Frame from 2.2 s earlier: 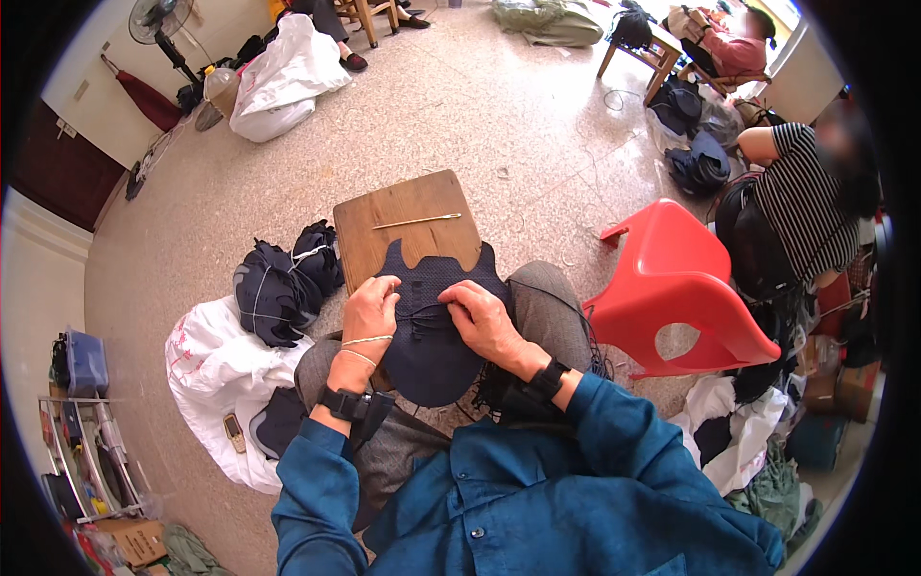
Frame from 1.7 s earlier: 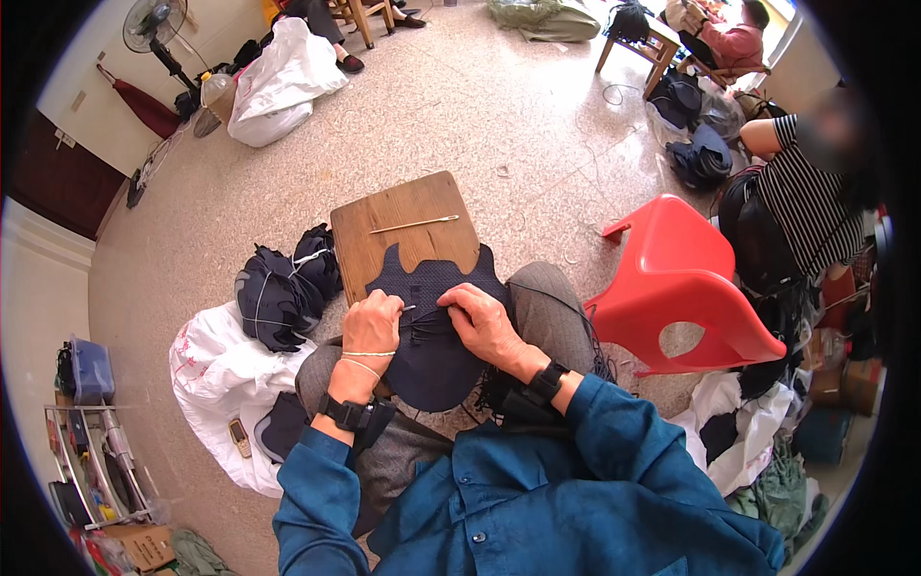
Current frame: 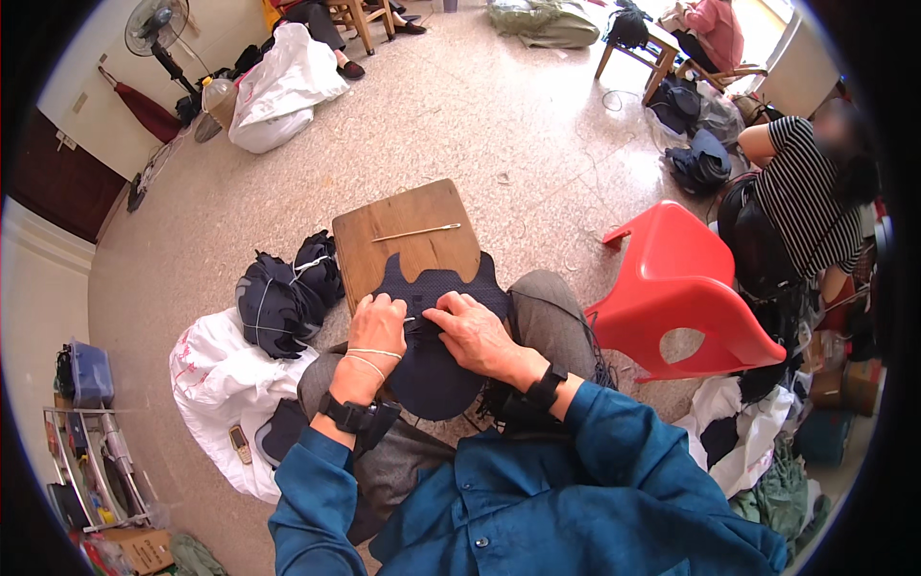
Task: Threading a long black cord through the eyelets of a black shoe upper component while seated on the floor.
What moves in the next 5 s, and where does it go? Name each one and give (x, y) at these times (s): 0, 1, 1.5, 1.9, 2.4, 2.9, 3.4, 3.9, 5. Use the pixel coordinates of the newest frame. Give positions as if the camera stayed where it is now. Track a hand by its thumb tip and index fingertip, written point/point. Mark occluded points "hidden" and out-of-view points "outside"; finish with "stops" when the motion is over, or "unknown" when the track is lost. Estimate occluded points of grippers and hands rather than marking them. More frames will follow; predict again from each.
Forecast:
short metal lacing needle: (409, 320) (413, 319) (416, 318) (423, 315) (424, 313) (425, 313) (426, 314) (442, 315) hidden
left hand: (399, 317)/(399, 319) (402, 321)/(401, 322) (403, 322)/(399, 320) (411, 317)/(406, 318) (409, 311)/(404, 311) (411, 312)/(405, 312) (415, 319)/(409, 319) stops
right hand: (445, 334)/(429, 313) (445, 334)/(427, 314) (449, 329)/(434, 306) (450, 316)/(437, 308) (460, 302)/(449, 296) (436, 313)/(429, 305) (440, 312)/(436, 306) (458, 312)/(453, 307) (461, 305)/(462, 303)

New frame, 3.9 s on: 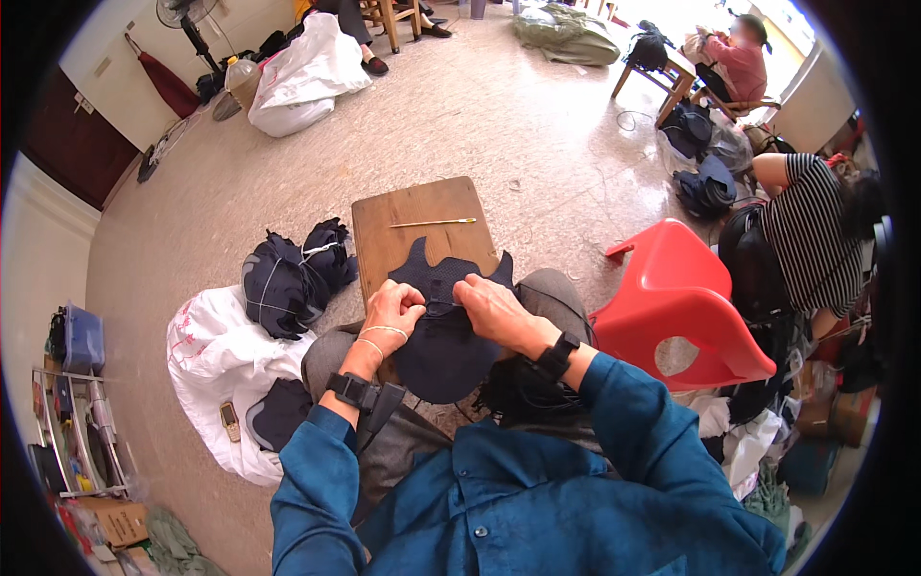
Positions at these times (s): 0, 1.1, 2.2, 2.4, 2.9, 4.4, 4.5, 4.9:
short metal lacing needle: (452, 304) hidden (483, 328) stops
left hand: (422, 307)/(420, 304) (429, 307)/(422, 304) (402, 322)/(402, 316) (401, 318)/(401, 312) (372, 421)/(363, 412) unknown
right hand: (466, 303)/(462, 298) (470, 296)/(472, 294) (479, 302)/(475, 299) (486, 296)/(480, 291) (540, 332)/(534, 325) (537, 345)/(531, 338) (533, 346)/(528, 339) (493, 356)/(485, 348)

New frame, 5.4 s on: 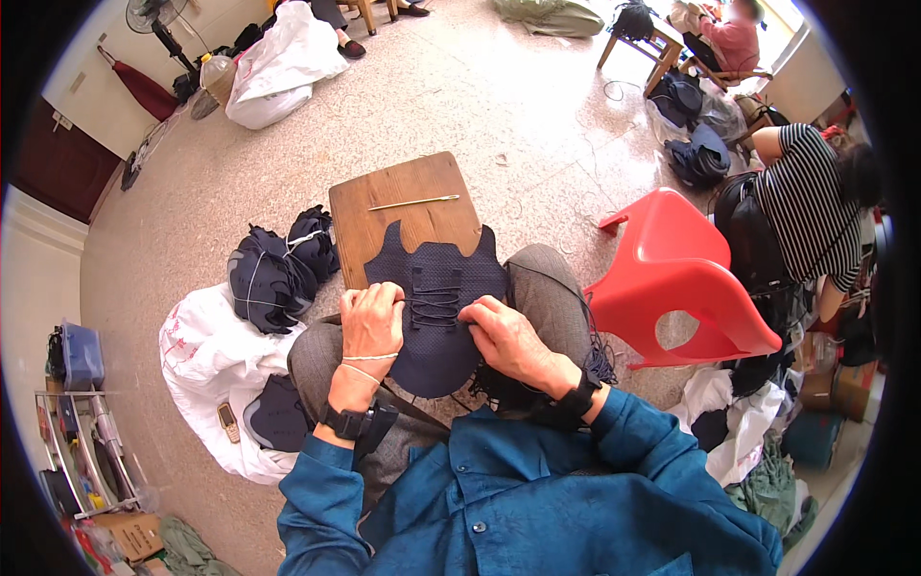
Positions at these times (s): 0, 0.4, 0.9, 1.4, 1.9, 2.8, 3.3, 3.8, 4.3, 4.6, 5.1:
left hand: (403, 307)/(401, 301) (417, 319)/(411, 314) (418, 308)/(412, 308) (412, 315)/(409, 307) (371, 314)/(378, 306) (309, 295)/(362, 278) (321, 306)/(370, 292) (341, 311)/(384, 298) (336, 310)/(369, 295) (347, 307)/(355, 302) (359, 287)/(366, 269)
right hand: (474, 328)/(465, 317) (452, 301)/(451, 299) (454, 292)/(457, 292) (477, 296)/(472, 290) (481, 297)/(478, 293) (498, 322)/(489, 314) (525, 302)/(518, 295) (505, 320)/(504, 314) (499, 314)/(499, 309) (501, 317)/(500, 310) (512, 324)/(505, 311)

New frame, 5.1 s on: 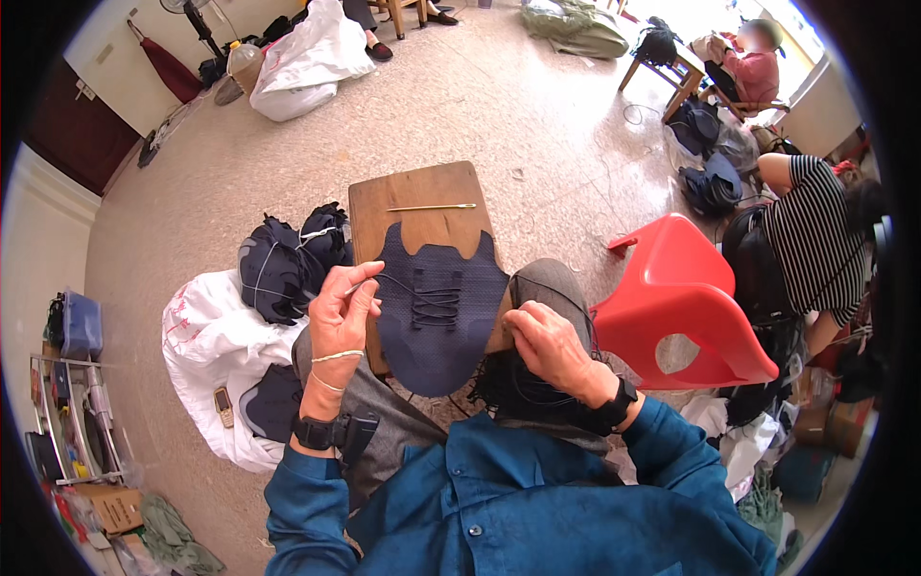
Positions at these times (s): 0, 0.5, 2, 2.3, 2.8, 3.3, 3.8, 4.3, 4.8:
short metal lacing needle: (353, 289) hidden hidden (407, 281) (406, 281) (405, 281) (364, 232) (381, 256) (408, 292)
left hand: (373, 282)/(381, 266) (391, 307)/(398, 299) (421, 310)/(411, 292) (423, 306)/(409, 291) (411, 306)/(408, 289) (410, 300)/(407, 288) (357, 238)/(365, 239) (371, 262)/(378, 261) (397, 296)/(400, 291)
right hand: (517, 332)/(511, 319) (484, 313)/(476, 304) (425, 300)/(428, 294) (468, 301)/(471, 298) (427, 302)/(430, 294) (472, 293)/(472, 293) (481, 285)/(480, 287) (485, 278)/(482, 281) (480, 265)/(474, 266)

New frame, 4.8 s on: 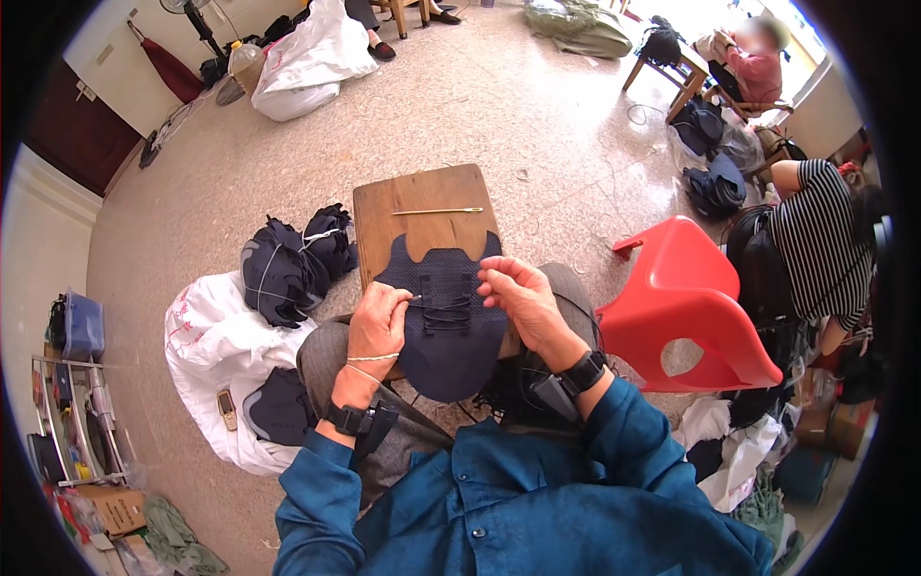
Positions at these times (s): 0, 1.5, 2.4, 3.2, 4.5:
dark navy shoe upper: (445, 317) (446, 318) (447, 320) (447, 322) (464, 325)
short metal lacing needle: (414, 298) (415, 301) (422, 299) (437, 298) hidden
left hand: (404, 302)/(406, 297) (405, 301)/(405, 298) (414, 299)/(414, 296) (423, 295)/(428, 286) (436, 302)/(433, 299)
right hand: (488, 271)/(481, 271) (486, 302)/(480, 299) (472, 294)/(479, 291) (452, 303)/(453, 296) (476, 311)/(472, 306)

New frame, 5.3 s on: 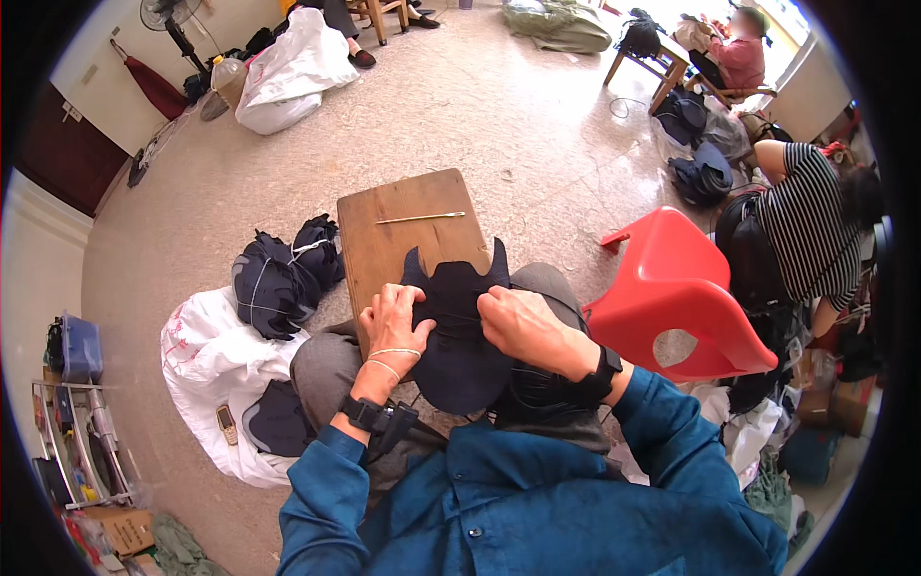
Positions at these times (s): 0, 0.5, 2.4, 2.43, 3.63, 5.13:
dark navy shoe upper: (458, 330) (455, 333) (444, 336) (445, 336) (445, 336) (432, 333)
long black cord: (455, 320) (448, 306) (451, 322) (452, 321) (431, 298) (429, 321)
short metal lacing needle: hidden (451, 363) hidden hidden hidden (460, 282)
left hand: (430, 323)/(421, 299) (441, 343)/(429, 329) (427, 310)/(430, 300) (427, 309)/(430, 299) (429, 300)/(431, 290) (385, 338)/(395, 325)
right hand: (485, 320)/(490, 312) (463, 308)/(467, 308) (497, 316)/(497, 312) (494, 313)/(494, 310) (450, 321)/(452, 315) (459, 289)/(459, 285)

